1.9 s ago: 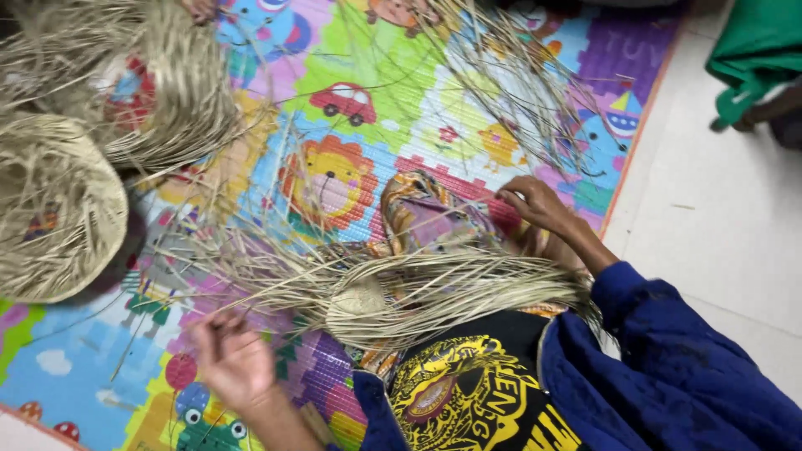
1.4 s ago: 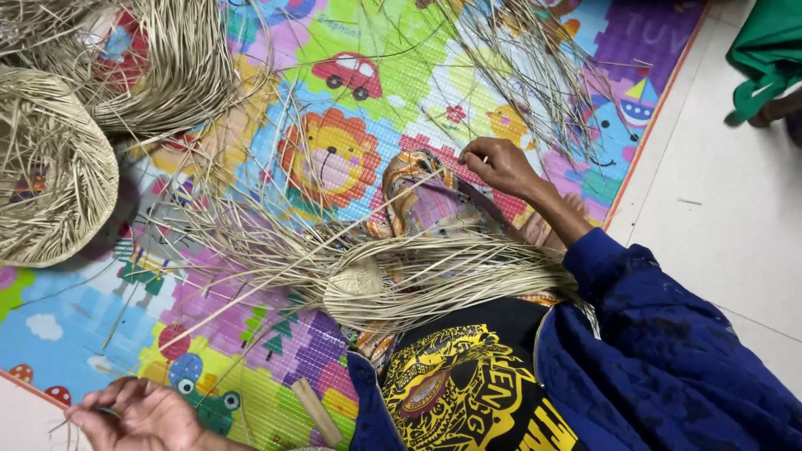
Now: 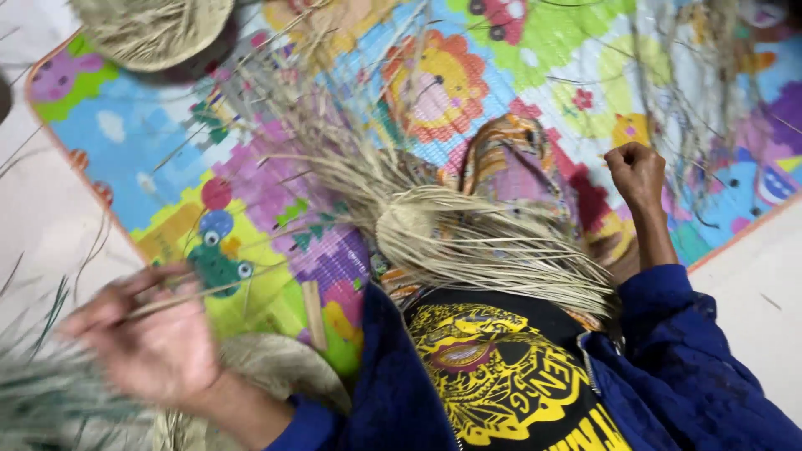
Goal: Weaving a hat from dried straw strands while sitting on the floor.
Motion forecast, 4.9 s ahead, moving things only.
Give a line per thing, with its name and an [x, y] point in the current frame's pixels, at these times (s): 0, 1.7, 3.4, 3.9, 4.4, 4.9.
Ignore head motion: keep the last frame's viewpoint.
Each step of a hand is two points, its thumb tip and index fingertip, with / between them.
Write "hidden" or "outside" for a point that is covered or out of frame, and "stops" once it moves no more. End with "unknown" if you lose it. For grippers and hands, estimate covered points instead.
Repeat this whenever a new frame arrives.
left hand: [108, 327]/[95, 323] [316, 311]/[312, 292] unknown
right hand: [611, 155]/[612, 161] [600, 185]/[599, 185] [667, 221]/[671, 218] [658, 229]/[660, 223] [673, 221]/[674, 220] outside

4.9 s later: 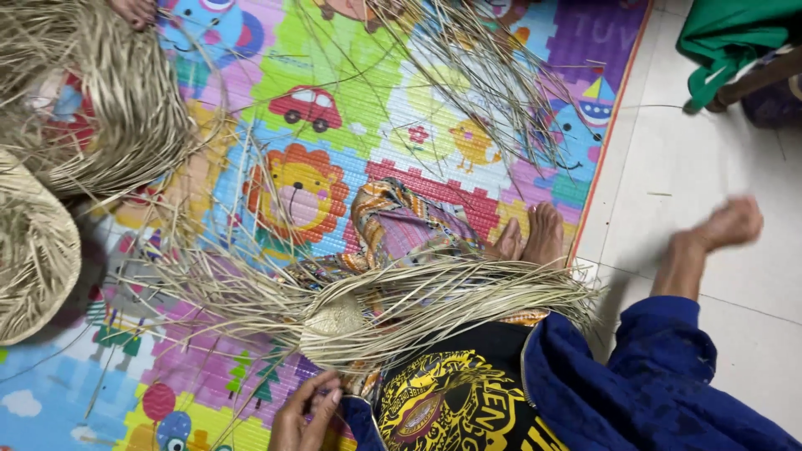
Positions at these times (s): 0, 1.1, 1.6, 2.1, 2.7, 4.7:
partly woven straw hat with small crown and long loose strands: [335, 322] [335, 322] [335, 322] [335, 322] [354, 315] [333, 319]
left hand: [337, 402]/[334, 377] [337, 331]/[337, 320] unknown
right hand: [730, 206]/[738, 213] [358, 281]/[361, 281] [460, 196]/[463, 197] [405, 239]/[409, 245] [363, 281]/[364, 286] [389, 217]/[372, 197]

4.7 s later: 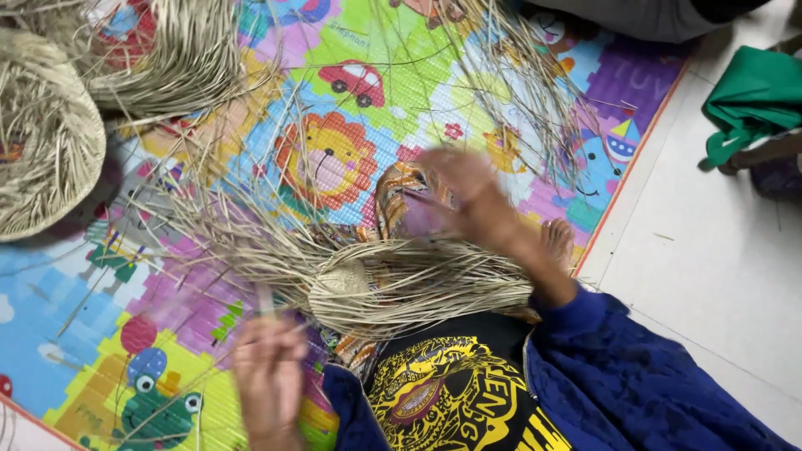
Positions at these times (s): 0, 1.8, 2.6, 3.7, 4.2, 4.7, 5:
long dried straw strand: hidden hidden [391, 260] [403, 272] stops
left hand: [272, 340]/[269, 338] outside [344, 385]/[343, 384] [327, 417]/[325, 410] [330, 409]/[331, 403] [336, 402]/[334, 385] [334, 398]/[333, 390]
right hand: [434, 199]/[425, 175] [466, 179]/[463, 181] [442, 143]/[433, 147] [490, 120]/[486, 122] stops

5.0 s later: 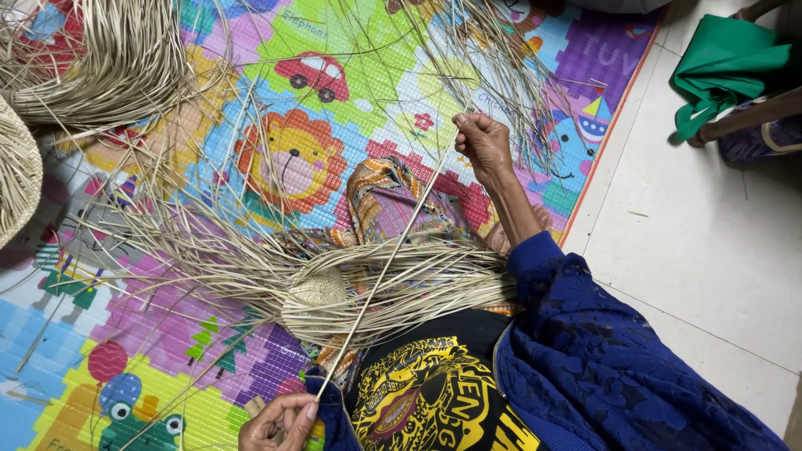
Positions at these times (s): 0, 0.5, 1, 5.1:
long dried straw strand: [383, 272] [384, 268] [389, 263] [285, 388]
left hand: [315, 409]/[313, 400] [313, 408]/[313, 398] [312, 410]/[314, 404] outside
right hand: [460, 118]/[459, 119] [460, 121]/[458, 123] [462, 124]/[462, 127] [460, 200]/[462, 202]

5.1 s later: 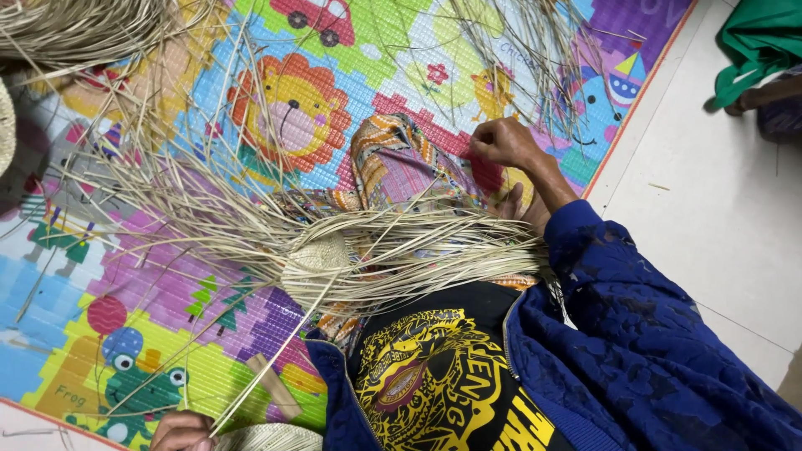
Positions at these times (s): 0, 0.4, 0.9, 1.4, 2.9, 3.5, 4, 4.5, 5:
long dried straw strand: [294, 333] [333, 317] [326, 273] [305, 342] [304, 311] [326, 306] [343, 301] [243, 342] [284, 277]
left hand: [217, 435]/[208, 436] [270, 421]/[264, 431] [297, 347]/[301, 340] [281, 375]/[281, 371] [324, 355]/[331, 310] [332, 353]/[321, 324] [335, 306]/[342, 297] outside [268, 310]/[269, 302]
right hand: [476, 147]/[478, 149] [513, 97]/[511, 101] [381, 228]/[388, 225] [338, 323]/[330, 321] [330, 351]/[330, 347] [329, 357]/[325, 355] [344, 296]/[338, 299] [340, 258]/[341, 257] [311, 253]/[317, 247]

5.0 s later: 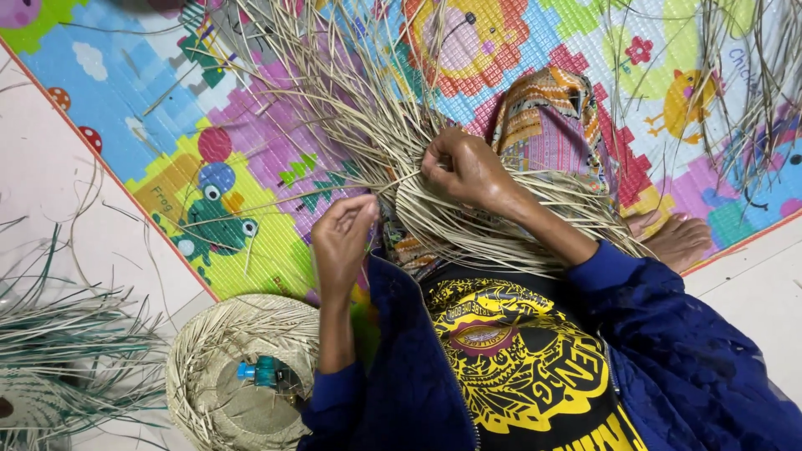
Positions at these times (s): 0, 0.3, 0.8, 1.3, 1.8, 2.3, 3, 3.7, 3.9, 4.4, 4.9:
left hand: [375, 208]/[375, 200] [396, 188]/[395, 184] [399, 185]/[401, 189] [398, 181]/[400, 185] [402, 182]/[403, 185] [403, 185]/[405, 187] [405, 195]/[405, 192] [407, 203]/[407, 198] [402, 196]/[403, 191] stops
right hand: [428, 173]/[435, 169] [430, 172]/[434, 174] [425, 174]/[430, 176] [429, 207]/[433, 206] [420, 206]/[420, 206] [455, 199]/[455, 196] [420, 176]/[424, 175] [418, 196]/[420, 190] [427, 211]/[421, 204] [419, 181]/[416, 184] [423, 201]/[431, 192]

